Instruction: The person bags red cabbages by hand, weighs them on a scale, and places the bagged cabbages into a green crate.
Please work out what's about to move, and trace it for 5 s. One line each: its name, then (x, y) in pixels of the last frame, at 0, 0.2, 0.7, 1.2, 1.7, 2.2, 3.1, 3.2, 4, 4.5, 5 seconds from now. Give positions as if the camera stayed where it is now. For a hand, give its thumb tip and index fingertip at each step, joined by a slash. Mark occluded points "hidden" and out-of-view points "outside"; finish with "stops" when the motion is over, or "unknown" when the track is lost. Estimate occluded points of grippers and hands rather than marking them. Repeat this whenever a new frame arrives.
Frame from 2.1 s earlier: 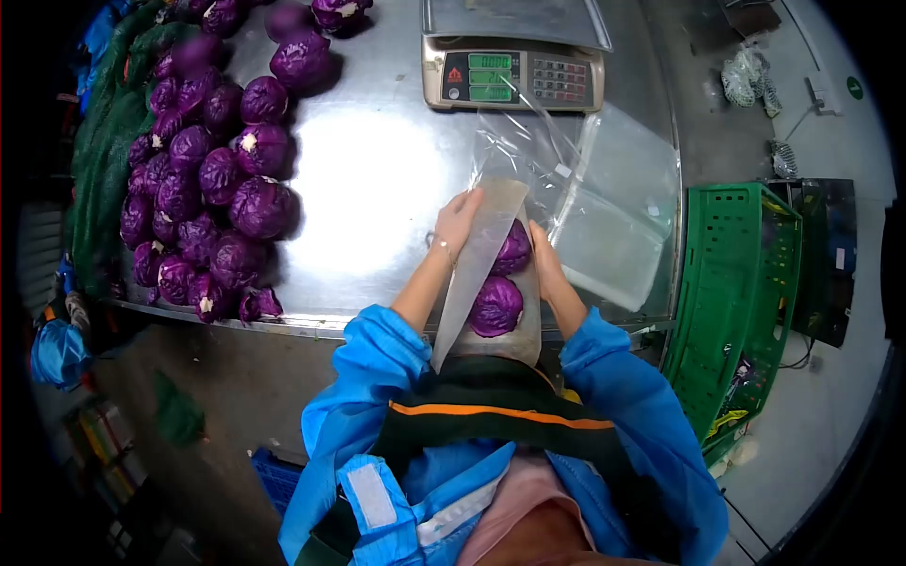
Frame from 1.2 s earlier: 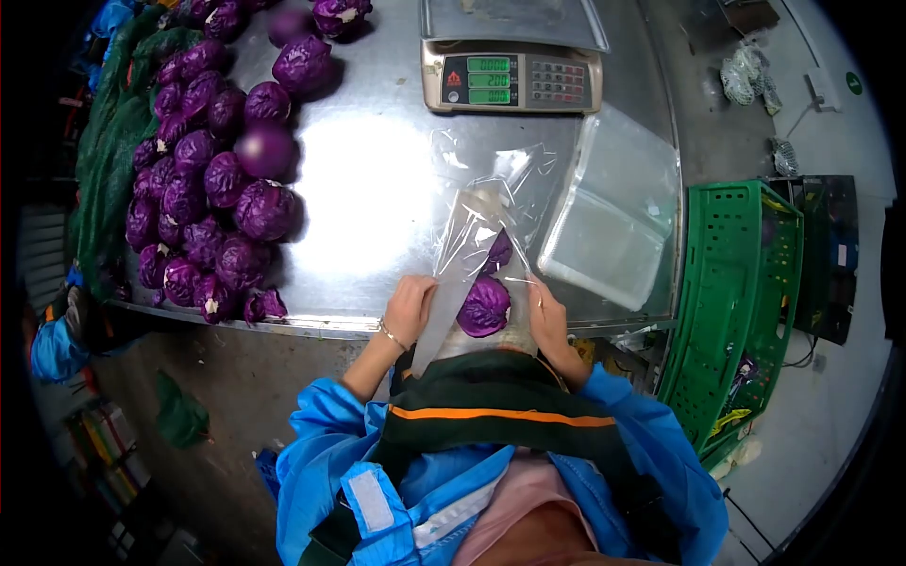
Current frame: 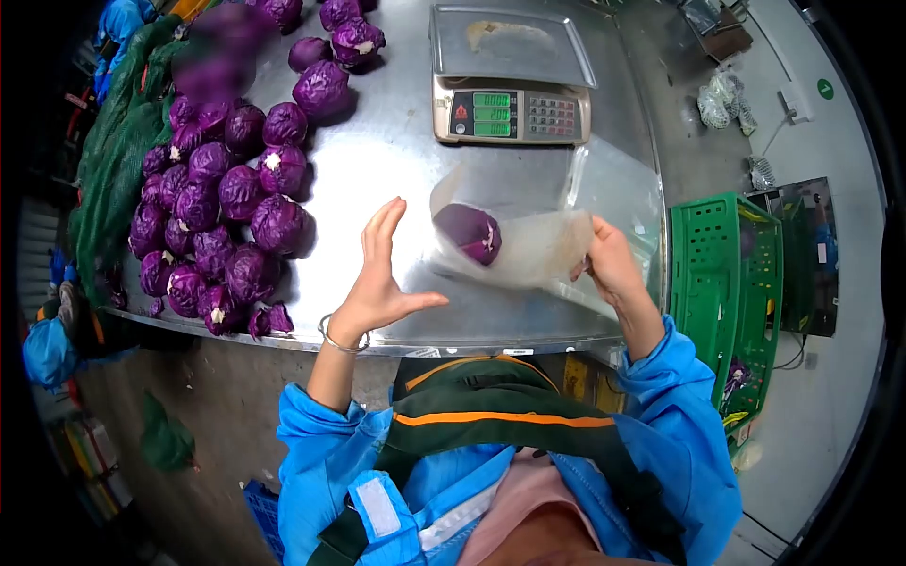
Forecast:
translucent stained plastic sheet: (521, 248) (508, 260) (702, 92) (599, 190) stops
red cabbage with pale stem: hidden hidden hidden hidden (489, 216) (487, 219) (510, 229) (503, 223) (458, 183) (448, 205) (465, 292)
round red cabbage: (467, 235) (458, 243) (492, 200) (466, 189) (475, 169) (447, 260) (489, 265) (506, 237) (444, 223) (441, 259) (464, 230)
clear plastic bag: (474, 241) (468, 247) (499, 227) (484, 175) (494, 164) (475, 261) (499, 275) (509, 260) (477, 224) (461, 251) (488, 247)
left hand: (446, 290)/(404, 207) (460, 302)/(432, 195) (484, 229)/(493, 222) (460, 160)/(458, 155) (437, 110)/(442, 108) (428, 306)/(428, 303) (472, 290)/(469, 275) (491, 252)/(490, 244) (428, 232)/(422, 219) (420, 281)/(418, 269) (429, 201)/(435, 197)
right hand: (572, 224)/(562, 234) (555, 256)/(539, 229) (769, 224)/(775, 216) (520, 191)/(533, 156) (569, 168)/(575, 178) (503, 329)/(503, 325) (535, 315)/(543, 308) (540, 298)/(549, 294) (536, 215)/(538, 216) (501, 279)/(499, 273) (565, 207)/(555, 207)

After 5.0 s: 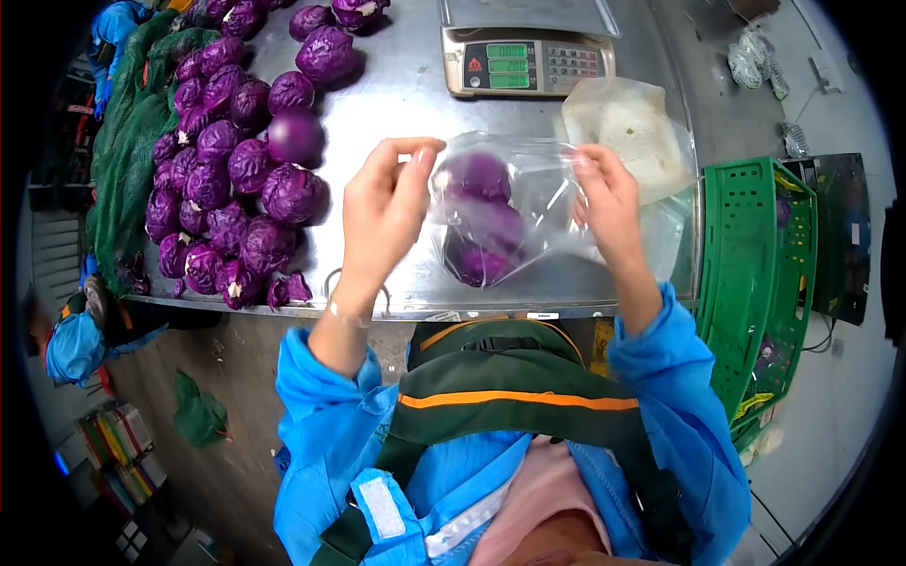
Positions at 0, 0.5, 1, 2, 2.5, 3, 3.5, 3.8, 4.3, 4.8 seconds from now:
red cabbage with pale stem: (478, 255) (490, 146) (499, 147) (458, 225) (456, 179) (456, 179) (456, 179) (456, 179) (456, 179) (488, 249)
round red cabbage: (474, 187) (492, 203) (500, 206) (518, 242) (507, 210) (507, 210) (507, 210) (507, 210) (507, 210) (516, 245)
clear plastic bag: (498, 205) (495, 202) (503, 208) (495, 228) (504, 197) (498, 218) (507, 245) (496, 238) (491, 238) (500, 243)
left hand: (427, 157)/(434, 152) (432, 224)/(431, 213) (486, 121)/(472, 92) (479, 175)/(469, 175) (466, 224)/(418, 223) (497, 271)/(432, 256) (503, 311)/(507, 316) (495, 315)/(504, 316) (477, 319)/(479, 302) (389, 231)/(404, 227)
right hand: (587, 160)/(575, 160) (556, 210)/(557, 196) (534, 276)/(524, 270) (505, 261)/(547, 215) (519, 242)/(538, 223) (562, 265)/(580, 232) (551, 325)/(545, 320) (516, 330)/(511, 325) (577, 252)/(562, 247) (585, 166)/(578, 171)

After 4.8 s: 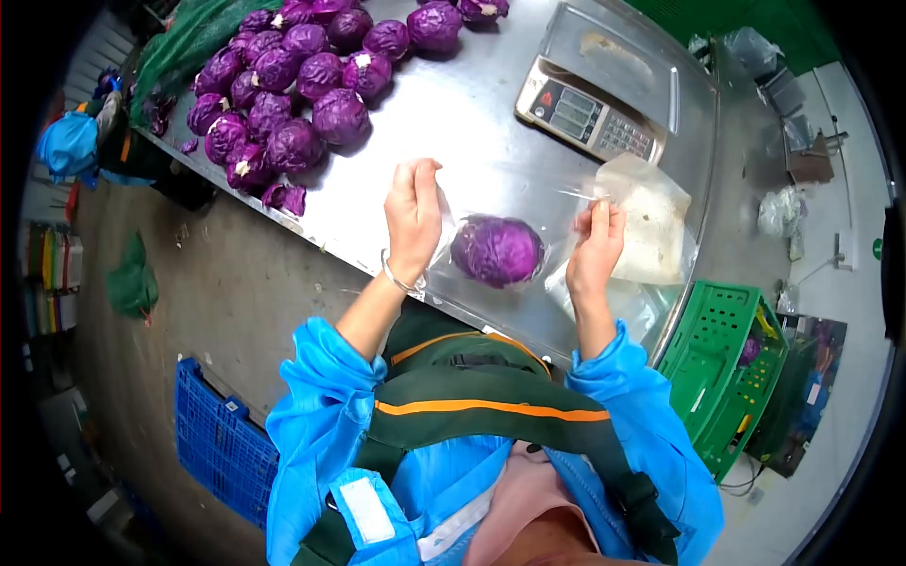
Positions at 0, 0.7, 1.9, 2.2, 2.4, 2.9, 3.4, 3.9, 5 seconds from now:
translucent stained plastic sheet: (644, 219) (644, 219) (644, 219) (636, 229) (657, 245) (569, 251) (505, 159) stops
red cabbage with pale stem: (481, 249) (490, 274) (682, 470) (684, 468) (685, 468) hidden hidden hidden hidden
round red cabbage: (510, 252) (501, 310) (698, 464) (680, 447) (701, 440) (700, 442) hidden hidden hidden
clear plastic bag: (503, 233) (506, 294) (691, 466) (676, 452) (694, 451) (696, 448) hidden hidden hidden
red cabbage with white stem: (367, 74) (367, 74) hidden hidden hidden hidden (372, 67) (562, 30) (623, 50)
small red cabbage: (386, 40) (386, 40) (386, 40) (386, 40) (386, 40) (386, 40) (386, 40) (391, 39) (487, 216)
left hand: (426, 162)/(436, 170) (476, 276)/(493, 252) (624, 170)/(644, 144) (622, 163)/(624, 154) (632, 176)/(632, 166) (470, 249)/(463, 230) (381, 82)/(372, 38) (392, 43)/(374, 3) (497, 229)/(510, 171)
right hand: (602, 203)/(594, 205) (505, 311)/(526, 278) (708, 462)/(713, 478) (676, 457)/(699, 458) (701, 460)/(718, 461) (669, 455)/(684, 441) (469, 125)/(476, 102) (567, 18)/(593, 25) (607, 48)/(648, 49)

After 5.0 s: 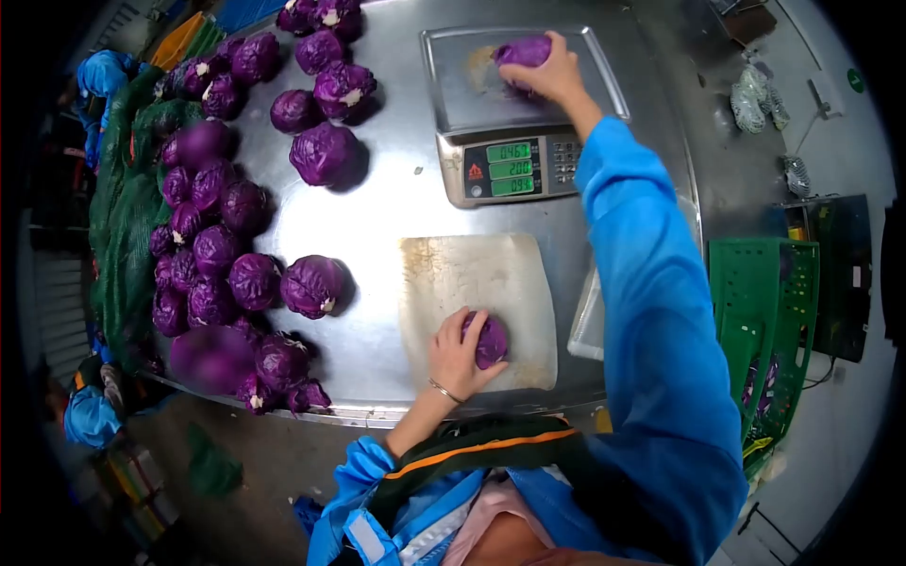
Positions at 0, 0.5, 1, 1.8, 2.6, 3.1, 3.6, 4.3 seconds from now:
translucent stained plastic sheet: (476, 308) (476, 308) (468, 331) (669, 400) (581, 410) (516, 370) (519, 349) (519, 353)
red cabbage with white stem: (524, 64) (451, 291) (467, 295) (675, 391) (585, 391) (519, 313) (523, 297) (514, 298)
small red cabbage: (486, 340) (457, 353) (477, 363) hidden hidden (517, 375) (522, 358) (522, 357)
clear plastic bag: hidden hidden hidden (631, 321) (577, 311) (515, 267) (519, 278) (516, 299)
left hand: (501, 367)/(484, 312) (460, 372)/(430, 331) (445, 335)/(429, 315) (610, 338)/(631, 328) (562, 340)/(568, 332) (475, 327)/(472, 323) (500, 327)/(481, 310) (475, 335)/(471, 324)
right hand: (504, 76)/(550, 38) (482, 318)/(483, 268) (460, 335)/(507, 288) (683, 417)/(666, 400) (601, 413)/(596, 369) (553, 325)/(549, 315) (555, 317)/(555, 303) (553, 329)/(547, 329)

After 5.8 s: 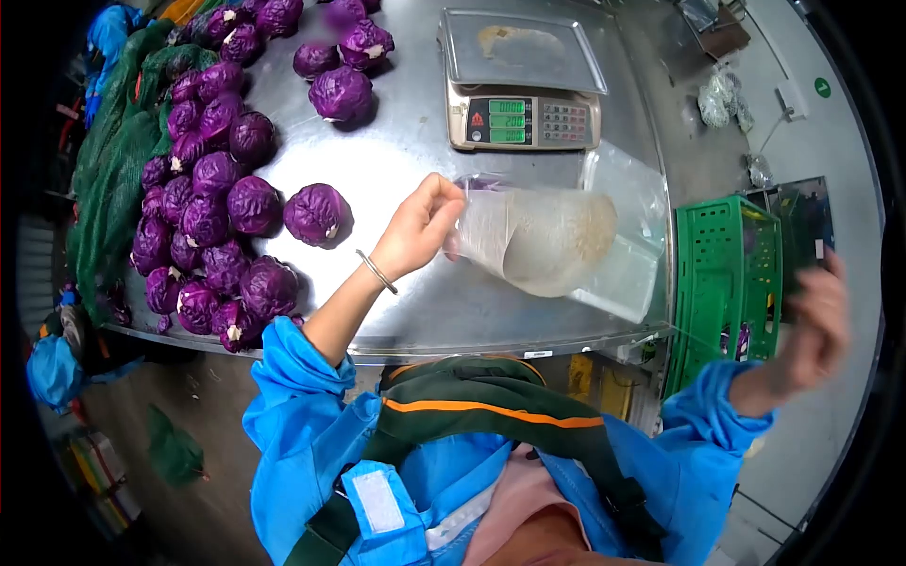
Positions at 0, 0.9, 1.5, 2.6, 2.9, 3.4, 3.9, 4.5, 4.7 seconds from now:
translucent stained plastic sheet: (538, 241) (657, 167) stops
red cabbage with white stem: hidden hidden (487, 218) (487, 218) (487, 218) (496, 222) (497, 254) (497, 291) (497, 303)
small red cabbage: hidden (476, 249) (458, 264) (458, 264) (458, 264) (472, 255) (489, 262) (500, 299) (488, 341)
clear plastic bag: (478, 219) (479, 256) (469, 256) (466, 260) (465, 259) (483, 257) (496, 262) (498, 299) (491, 328)
left hand: (460, 206)/(459, 207) (448, 288)/(449, 284) (420, 298)/(409, 275) (420, 312)/(422, 317) (394, 322)/(399, 302) (435, 290)/(442, 286) (441, 241)/(451, 248) (442, 302)/(451, 304) (440, 336)/(448, 349)
right hand: (785, 302)/(793, 280) (521, 228)/(479, 227) (506, 314)/(529, 282) (437, 343)/(436, 338) (613, 464)/(608, 458) (527, 290)/(527, 284) (578, 256)/(581, 254) (570, 263)/(564, 268) (545, 317)/(544, 327)

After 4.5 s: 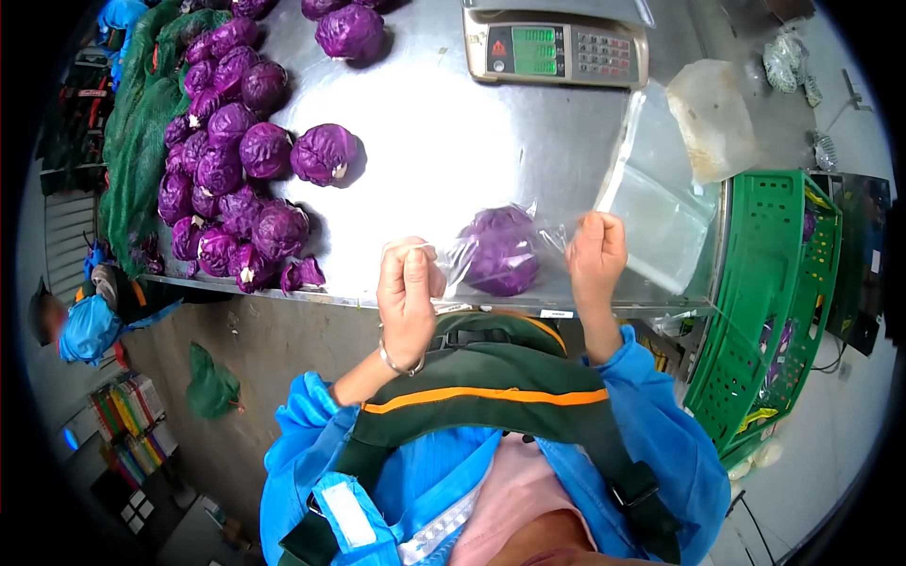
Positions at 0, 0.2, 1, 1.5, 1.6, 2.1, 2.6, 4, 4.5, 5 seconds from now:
translucent stained plastic sheet: (712, 120) (712, 120) (712, 120) (712, 120) (712, 120) (711, 116) (542, 211) stops
red cabbage with white stem: (508, 240) (508, 254) (558, 273) (770, 384) hidden hidden hidden hidden hidden hidden
small red cabbage: (498, 252) (489, 298) (611, 234) (802, 362) (776, 358) hidden hidden hidden hidden hidden
clear plastic bag: (498, 252) (495, 282) (600, 243) (791, 368) (770, 366) (790, 337) hidden hidden hidden hidden
large red cabbage: (324, 154) (324, 154) (324, 154) (324, 154) (324, 154) (324, 154) (323, 154) outside outside (548, 183)
wrinkled red cabbage: (219, 170) (219, 170) (219, 170) (219, 170) (219, 170) (219, 170) (219, 170) (359, 169) outside outside
left hand: (413, 254)/(428, 257) (429, 288)/(437, 304) (584, 230)/(627, 192) (689, 178)/(714, 165) (695, 148)/(720, 128) (686, 88)/(677, 85) (333, 157)/(269, 159) (292, 163)/(334, 148) outside outside
right hand: (588, 217)/(581, 222) (559, 277)/(556, 288) (610, 282)/(641, 217) (802, 374)/(806, 365) (771, 366)/(778, 354) (806, 334)/(808, 328) (514, 253)/(507, 233) (652, 116)/(654, 109) outside (546, 220)/(541, 162)

